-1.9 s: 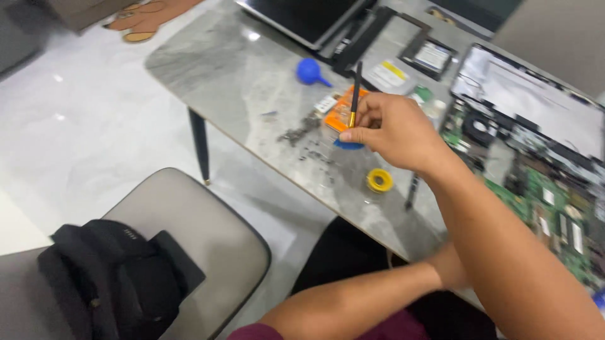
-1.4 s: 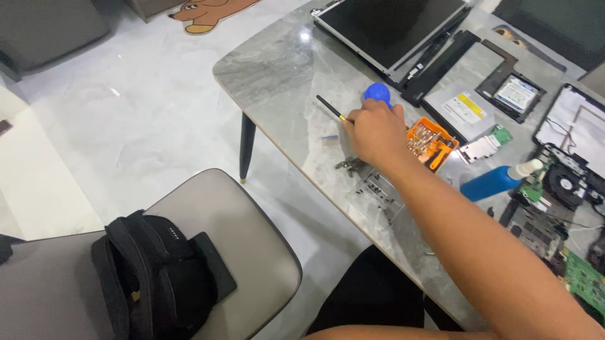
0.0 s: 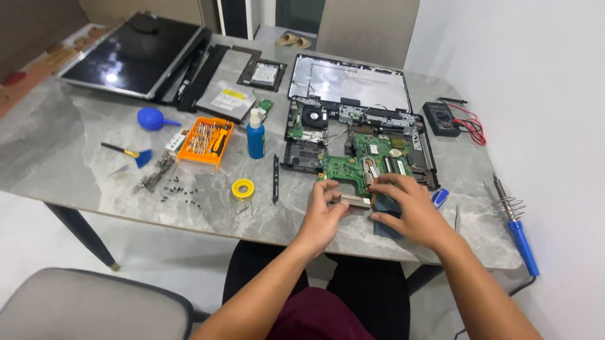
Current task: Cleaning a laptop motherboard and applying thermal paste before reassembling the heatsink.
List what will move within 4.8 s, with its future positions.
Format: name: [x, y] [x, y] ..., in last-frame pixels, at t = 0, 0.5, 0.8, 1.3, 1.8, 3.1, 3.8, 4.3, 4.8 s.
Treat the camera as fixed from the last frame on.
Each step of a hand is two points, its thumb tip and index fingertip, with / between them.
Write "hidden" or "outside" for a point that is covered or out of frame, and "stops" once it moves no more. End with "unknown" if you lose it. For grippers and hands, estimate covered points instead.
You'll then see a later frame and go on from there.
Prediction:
green laptop motherboard with heatsink: [373, 168] [380, 167] [379, 166] [384, 159] [370, 156] [347, 213] [350, 214] [360, 223] [353, 222]
blue-grey cleaning cloth: [385, 217] [385, 217] [385, 217] [385, 217] hidden [440, 139] stops
blue-handled screwdriver: [439, 199] [439, 199] [439, 199] [439, 199] [439, 199] [439, 199] [458, 215] [443, 190] [420, 182]
left hand: [343, 201]/[335, 185] [339, 202]/[331, 186] [337, 200]/[329, 187] [332, 191]/[330, 183] [347, 180]/[348, 182] [330, 190]/[332, 180] [352, 184]/[360, 183] [374, 194]/[374, 194] [367, 192]/[359, 189]
right hand: [373, 217]/[370, 189] [409, 179]/[426, 162] [420, 175]/[430, 163] [427, 192]/[441, 177] [415, 216]/[415, 199] [440, 170]/[442, 160] [459, 184]/[448, 198] [410, 187]/[414, 171] [400, 194]/[405, 170]

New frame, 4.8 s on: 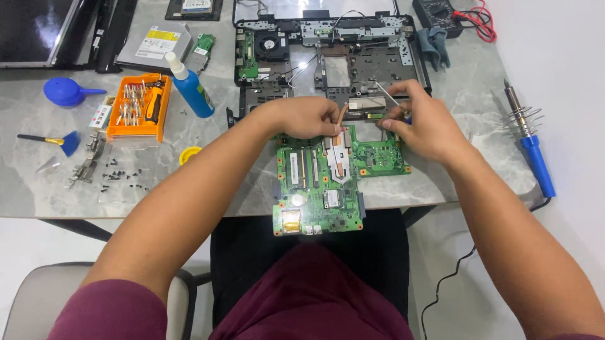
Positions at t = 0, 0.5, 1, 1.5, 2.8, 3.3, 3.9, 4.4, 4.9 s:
blue-handled screwdriver: [404, 111] [400, 110] [396, 109] [411, 77] [331, 51] [311, 33] [301, 17] [304, 21] [303, 23]
left hand: [342, 135]/[335, 131] [335, 134]/[334, 121] [333, 132]/[337, 120] [332, 163]/[351, 129] [332, 165]/[347, 129] [332, 164]/[346, 128] [331, 163]/[345, 121] stops
right hand: [384, 129]/[387, 97] [392, 109]/[396, 105] [409, 139]/[396, 107] [444, 128]/[473, 102] [378, 118]/[411, 91] [369, 100]/[382, 78] [380, 88]/[392, 63] [367, 97]/[388, 71] [384, 93]/[399, 72]

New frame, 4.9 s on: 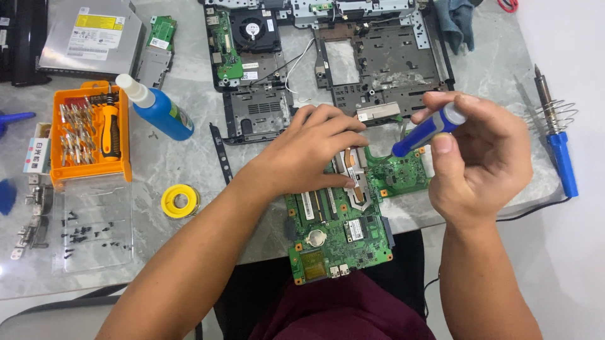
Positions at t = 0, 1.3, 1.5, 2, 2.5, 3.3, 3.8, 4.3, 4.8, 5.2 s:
blue-handled screwdriver: [418, 136] [420, 137] [420, 138] [420, 138] [420, 110] [405, 104] [399, 99] [406, 97] [415, 88] [410, 87]
left hand: [349, 189]/[365, 142] [350, 189]/[360, 145] [351, 190]/[361, 144] [351, 189]/[363, 142] [348, 182]/[355, 141] [339, 189]/[334, 146] [339, 185]/[329, 153] [340, 184]/[333, 151] [343, 181]/[329, 155] [341, 174]/[330, 156]
right hand: [443, 134]/[464, 106] [451, 137]/[462, 108] [455, 139]/[465, 109] [450, 138]/[469, 110] [445, 112]/[472, 84] [425, 95]/[437, 71] [423, 107]/[425, 71] [446, 93]/[441, 60] [444, 79]/[459, 46] [438, 80]/[451, 45]

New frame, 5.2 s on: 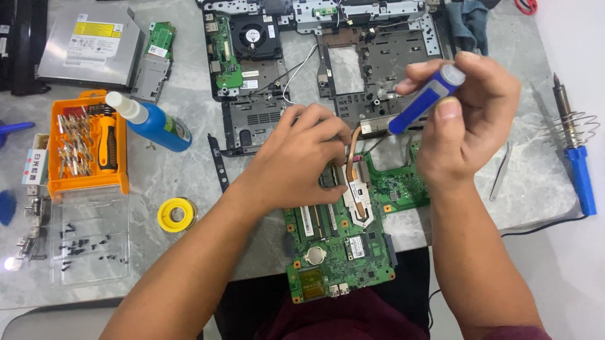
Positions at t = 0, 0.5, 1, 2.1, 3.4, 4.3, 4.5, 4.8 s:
blue-handled screwdriver: [416, 108] [418, 109] [416, 112] [419, 114] [413, 111] [385, 125] stops
right hand: [447, 103]/[462, 64] [453, 110]/[460, 62] [434, 114]/[462, 70] [442, 113]/[464, 72] [445, 110]/[464, 72] [412, 130]/[442, 96] [406, 130]/[435, 96] [403, 125]/[435, 94]

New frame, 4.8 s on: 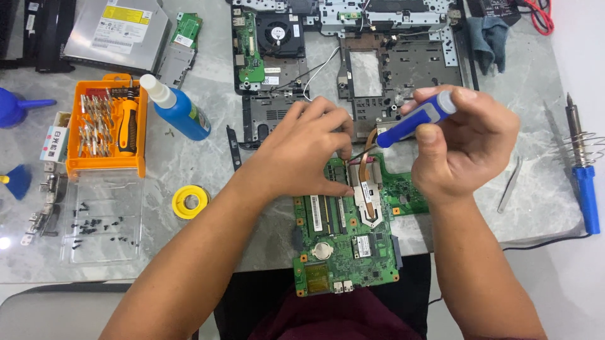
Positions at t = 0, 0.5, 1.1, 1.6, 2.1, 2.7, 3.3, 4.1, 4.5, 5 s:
blue-handled screwdriver: [406, 125] [411, 119] [393, 142] [365, 129] [382, 120] [388, 119] [391, 121] [386, 122] [385, 129] [393, 145]
right hand: [428, 128]/[462, 101] [432, 116]/[471, 93] [397, 163]/[434, 120] [381, 131]/[371, 105] [399, 124]/[403, 91] [409, 119]/[411, 88] [410, 127]/[411, 90] [391, 132]/[412, 92] [394, 128]/[405, 94] [397, 146]/[420, 113]

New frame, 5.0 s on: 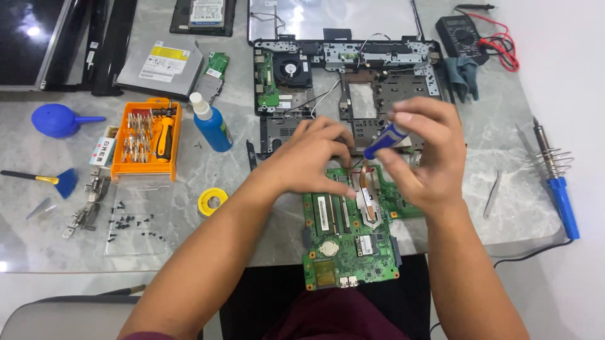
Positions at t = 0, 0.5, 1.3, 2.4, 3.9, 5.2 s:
blue-handled screwdriver: [383, 142] [385, 136] [386, 133] [396, 161] [390, 160] [384, 166]
left hand: [352, 197]/[344, 174] [345, 172]/[348, 168] stops
right hand: [387, 143]/[401, 116] [392, 138]/[409, 105] [390, 134]/[413, 102] [397, 168]/[425, 137] [399, 161]/[418, 137] [392, 172]/[411, 142]

